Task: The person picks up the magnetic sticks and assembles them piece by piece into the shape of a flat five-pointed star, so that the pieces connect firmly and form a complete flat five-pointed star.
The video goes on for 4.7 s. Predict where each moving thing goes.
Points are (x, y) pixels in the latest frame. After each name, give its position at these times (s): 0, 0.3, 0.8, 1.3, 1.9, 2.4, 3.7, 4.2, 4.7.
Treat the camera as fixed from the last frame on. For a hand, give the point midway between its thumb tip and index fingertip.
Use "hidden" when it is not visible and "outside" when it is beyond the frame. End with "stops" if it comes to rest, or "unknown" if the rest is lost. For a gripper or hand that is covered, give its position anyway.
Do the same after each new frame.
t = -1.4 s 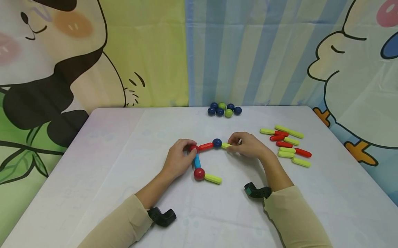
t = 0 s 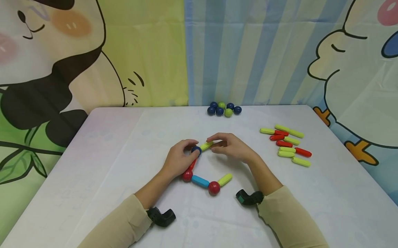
yellow-green magnetic stick: (206, 145) (207, 146) (206, 146) (201, 142) stops
green magnetic ball: (228, 112) (228, 112) (228, 112) (228, 112) (226, 114) (224, 118) (213, 134) (209, 136) (209, 136)
left hand: (196, 147) (197, 149) (196, 148) (191, 144) stops
right hand: (208, 146) (209, 146) (218, 136) (229, 120) (225, 115) (224, 117) (212, 133) (211, 135) (217, 130)

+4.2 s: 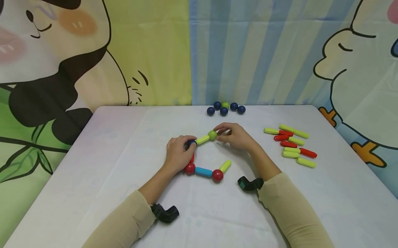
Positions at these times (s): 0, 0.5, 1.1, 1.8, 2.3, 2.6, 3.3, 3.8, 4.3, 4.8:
yellow-green magnetic stick: (271, 131) (271, 131) (270, 131) (269, 130) (266, 128) (261, 122) (232, 133) (224, 137) stops
right hand: (214, 135) (221, 129) (247, 120) (268, 128) (263, 127) (257, 121) (229, 133) (222, 138) (224, 135) (222, 161)

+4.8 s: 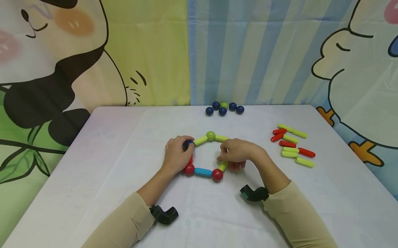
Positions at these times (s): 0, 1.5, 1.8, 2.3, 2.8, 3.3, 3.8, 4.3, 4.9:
magnetic stick and ball assembly: (203, 169) (211, 153) stops
yellow-green magnetic stick: (200, 141) (193, 147) stops
green magnetic ball: (211, 136) (195, 136) stops
yellow-green magnetic stick: (221, 138) (205, 131) stops
dark blue magnetic ball: (223, 112) (223, 112) (223, 112) (223, 112) (223, 112) (225, 113) (229, 116) (232, 118) (223, 128)
left hand: (191, 142) (196, 132) stops
right hand: (221, 162) (223, 139) (223, 137) (222, 133) (223, 116) (223, 114) (228, 114) (230, 116) (221, 127)

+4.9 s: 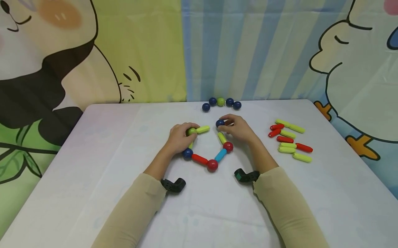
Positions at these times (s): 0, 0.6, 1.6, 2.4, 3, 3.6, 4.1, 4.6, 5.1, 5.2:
red magnetic stick: (274, 133) (274, 133) (274, 133) (274, 133) (274, 133) (273, 133) (273, 133) (267, 127) (251, 126) (248, 126)
right hand: (218, 124) (214, 127) (214, 129) (216, 133) (217, 133) (255, 127) (272, 135) (264, 128) (248, 128) (244, 128)

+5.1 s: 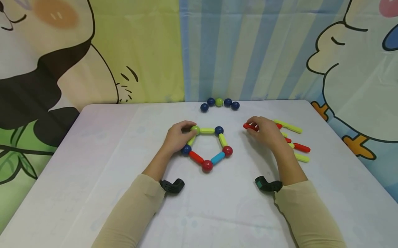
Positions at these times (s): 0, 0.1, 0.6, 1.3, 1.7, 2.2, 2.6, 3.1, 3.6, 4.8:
red magnetic stick: (249, 126) (246, 127) (233, 130) stops
red magnetic stick: (279, 126) (279, 126) (279, 126) (279, 126) (279, 126) (279, 126) (279, 126) (274, 128) (269, 128) (261, 115)
right hand: (246, 128) (243, 128) (229, 131) (227, 133) (234, 129) (255, 121) (274, 122) (275, 127) (271, 128) (262, 114)

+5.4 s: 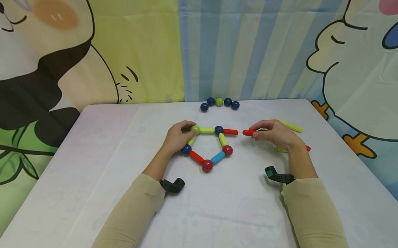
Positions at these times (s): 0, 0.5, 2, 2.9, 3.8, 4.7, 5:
red magnetic stick: (249, 132) (239, 145) (236, 143) stops
green magnetic ball: (219, 101) (219, 101) (219, 101) (219, 101) (218, 101) (236, 111) (246, 121)
right hand: (249, 133) (240, 143) (237, 107) (218, 101) (218, 101) (237, 109) (245, 119)

